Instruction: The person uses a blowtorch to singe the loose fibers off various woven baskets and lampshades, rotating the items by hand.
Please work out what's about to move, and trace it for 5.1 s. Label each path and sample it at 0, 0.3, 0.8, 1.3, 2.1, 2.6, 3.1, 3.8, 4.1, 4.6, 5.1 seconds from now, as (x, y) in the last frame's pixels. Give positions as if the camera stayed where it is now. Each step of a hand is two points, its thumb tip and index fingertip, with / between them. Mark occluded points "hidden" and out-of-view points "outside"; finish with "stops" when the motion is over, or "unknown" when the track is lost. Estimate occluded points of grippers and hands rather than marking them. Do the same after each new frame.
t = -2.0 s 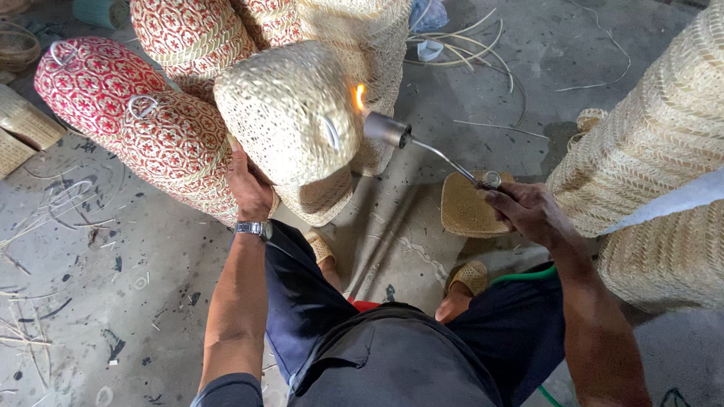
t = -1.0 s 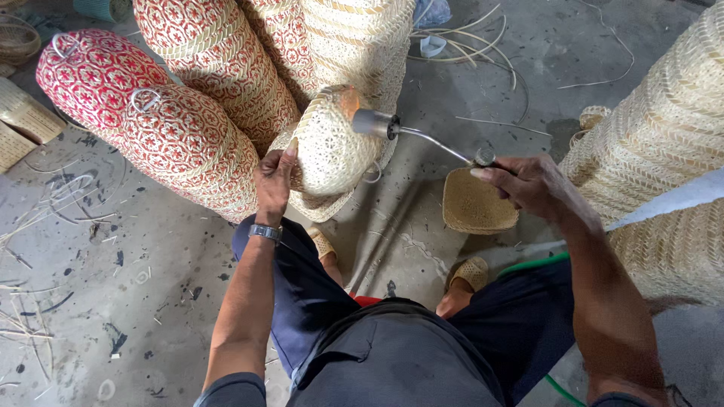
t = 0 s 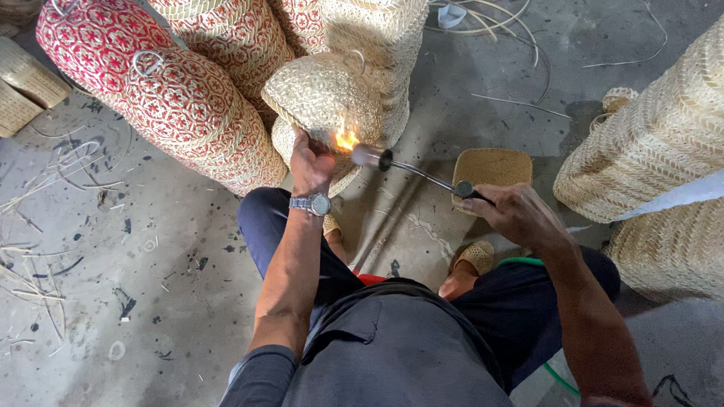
gas blowtorch: (422, 173) (427, 161) (450, 125) (458, 107) (427, 171) (431, 166) (472, 101) (589, 96) (595, 91) (612, 93) (645, 110)
plain woven basket with loop: (322, 104) (329, 107) (315, 87) (314, 93) (315, 89) (323, 98) (357, 124) (300, 114) (302, 125) (300, 119) (289, 125)
left hand: (302, 128)/(307, 119) (302, 135)/(305, 131) (279, 130)/(283, 129) (262, 125)/(272, 132) (297, 136)/(304, 133) (302, 132)/(304, 128) (317, 144)/(313, 132) (273, 140)/(273, 129) (277, 140)/(268, 146) (325, 133)/(291, 105) (451, 210)/(456, 187)
right hand: (467, 202)/(475, 205) (472, 194)/(474, 189) (489, 170)/(495, 174) (505, 155)/(509, 168) (461, 207)/(461, 205) (466, 205)/(468, 205) (510, 148)/(507, 155) (584, 138)/(568, 160) (590, 140)/(572, 158) (600, 143)/(585, 158) (623, 139)/(608, 151)

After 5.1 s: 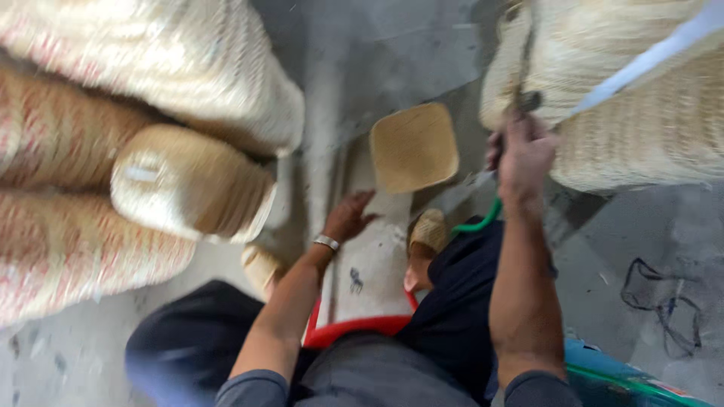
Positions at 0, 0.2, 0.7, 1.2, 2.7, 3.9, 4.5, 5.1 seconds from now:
gas blowtorch: (524, 68) (505, 65) (470, 66) (456, 67) (452, 70) (315, 200) (339, 182) (347, 165)
plain woven basket with loop: (414, 148) (414, 148) (395, 192) (340, 209) (341, 222) (127, 127) (159, 112) (213, 121)
left hand: (377, 216)/(373, 188) (425, 206)/(421, 181) (406, 241)/(403, 216) (363, 234)/(328, 222) (346, 264)/(347, 262) (179, 220)/(159, 211) (190, 233)/(172, 215) (203, 228)/(176, 213)
right hand: (511, 111)/(500, 128) (492, 129)/(489, 127) (475, 144)/(474, 136) (462, 138)/(460, 147) (459, 132)/(462, 130) (371, 262)/(378, 242) (388, 239)/(400, 210) (398, 231)/(412, 211)

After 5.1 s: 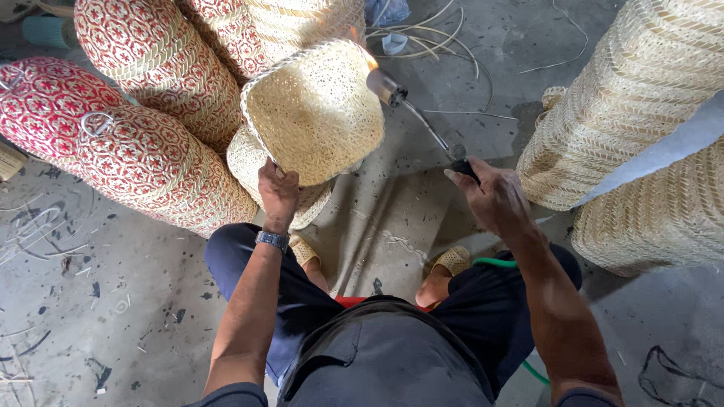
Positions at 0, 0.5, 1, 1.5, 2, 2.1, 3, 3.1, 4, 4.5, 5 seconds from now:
gas blowtorch: (428, 125) (384, 129) (414, 146) (440, 111) (467, 97) (467, 100) (440, 111) (410, 141) (368, 157) (350, 156) (389, 147)
plain woven basket with loop: (313, 113) (345, 123) (340, 122) (350, 131) (387, 159) (402, 178) (397, 195) (377, 169) (340, 141) (331, 141) (316, 140)
left hand: (290, 176)/(274, 161) (313, 175)/(309, 166) (314, 175)/(315, 169) (336, 192)/(336, 186) (364, 219)/(368, 226) (343, 218)/(341, 221) (333, 205)/(344, 201) (318, 195)/(332, 196) (320, 197)/(303, 173) (307, 191)/(301, 178) (303, 190)/(280, 180)
right hand: (452, 176)/(462, 172) (417, 178)/(424, 170) (428, 190)/(439, 189) (427, 168)/(441, 180) (445, 156)/(451, 167) (454, 156)/(465, 164) (447, 171)/(454, 166) (437, 183)/(433, 185) (391, 192)/(404, 193) (380, 193)/(391, 192) (402, 191)/(418, 195)

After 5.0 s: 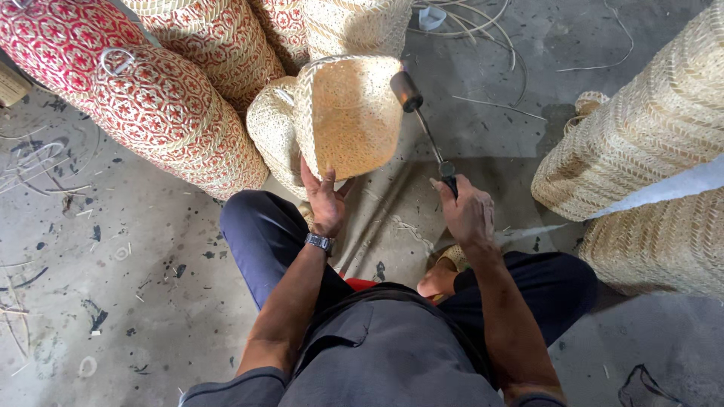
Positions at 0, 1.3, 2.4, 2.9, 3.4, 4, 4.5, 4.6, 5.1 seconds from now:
gas blowtorch: (430, 137) (439, 153) (401, 141) (398, 160) (502, 129) (496, 141) (445, 174) (462, 158) (464, 144)
plain woven basket with loop: (351, 116) (338, 102) (367, 112) (379, 125) (420, 180) (426, 194) (360, 121) (358, 121) (334, 127)
left hand: (330, 168)/(306, 153) (315, 160)/(290, 144) (329, 166)/(323, 151) (331, 167)/(341, 159) (355, 196)/(369, 202) (389, 238)/(391, 234) (325, 129)/(325, 126) (316, 121)/(317, 125) (267, 98)/(267, 126)
right hand: (436, 187)/(450, 193) (451, 196)/(462, 198) (425, 188)/(432, 185) (431, 201)/(433, 194) (472, 186)/(487, 193) (481, 197)/(490, 207) (483, 216)/(482, 209) (490, 209)/(494, 212) (510, 191)/(510, 192)

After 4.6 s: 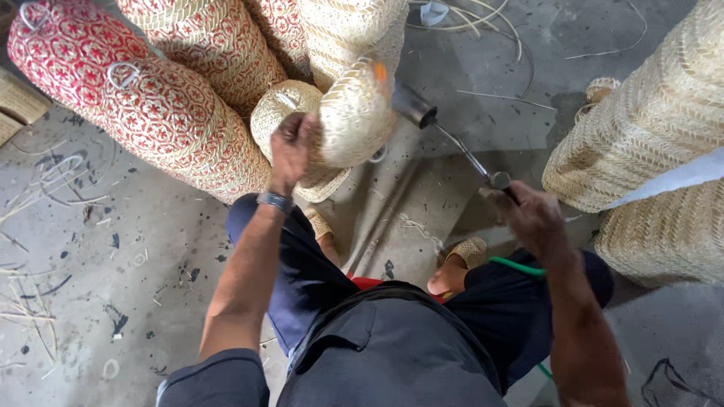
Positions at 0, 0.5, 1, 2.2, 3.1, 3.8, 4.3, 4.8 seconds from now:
gas blowtorch: (462, 147) (461, 132) (471, 130) (444, 164) (443, 156) (452, 133) (436, 129) (413, 146)
plain woven basket with loop: (355, 115) (331, 123) (311, 116) (292, 71) (298, 78) (328, 100) (336, 112) (356, 120)
left hand: (313, 118)/(314, 121) (263, 97)/(265, 125) (226, 95)/(233, 126) (237, 116)/(259, 105) (245, 117)/(261, 117) (267, 108)/(273, 132) (293, 123)/(296, 138) (300, 138)/(320, 132)
right hand: (491, 197)/(496, 200) (509, 177)/(511, 179) (520, 175)/(514, 171) (490, 202)/(491, 199) (483, 198)/(486, 196) (501, 174)/(496, 174) (483, 165)/(484, 166) (455, 179)/(485, 180)

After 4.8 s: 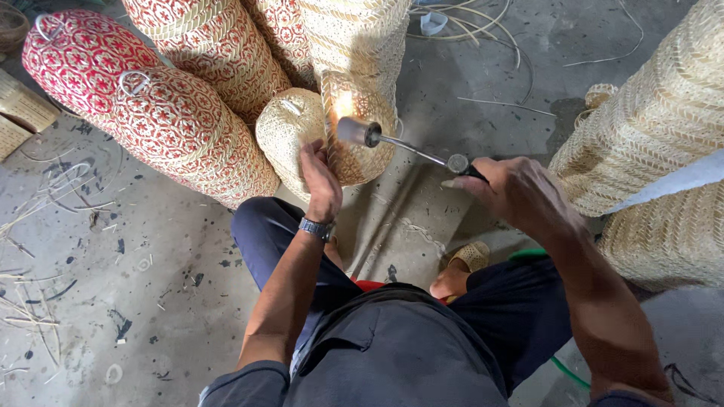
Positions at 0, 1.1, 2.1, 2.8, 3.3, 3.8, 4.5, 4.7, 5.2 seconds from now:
gas blowtorch: (414, 149) (433, 165) (440, 163) (441, 136) (567, 96) (581, 98) (553, 78) (553, 79) (557, 92)
plain woven basket with loop: (358, 128) (308, 107) (307, 77) (329, 94) (311, 109) (290, 111) (298, 110) (291, 110) (304, 135)
left hand: (304, 146)/(323, 139) (311, 143)/(305, 141) (263, 127)/(276, 113) (278, 111)/(289, 132) (281, 149)/(292, 150) (259, 145)/(272, 145) (330, 138)/(286, 96) (308, 112)/(259, 81) (343, 140)/(322, 111)
right hand: (456, 180)/(485, 180) (467, 205)/(482, 206) (481, 203)/(475, 203) (487, 188)/(483, 183) (565, 154)/(560, 176) (572, 150)/(564, 174) (546, 125)/(541, 147) (545, 127)/(540, 149) (540, 148)/(539, 150)

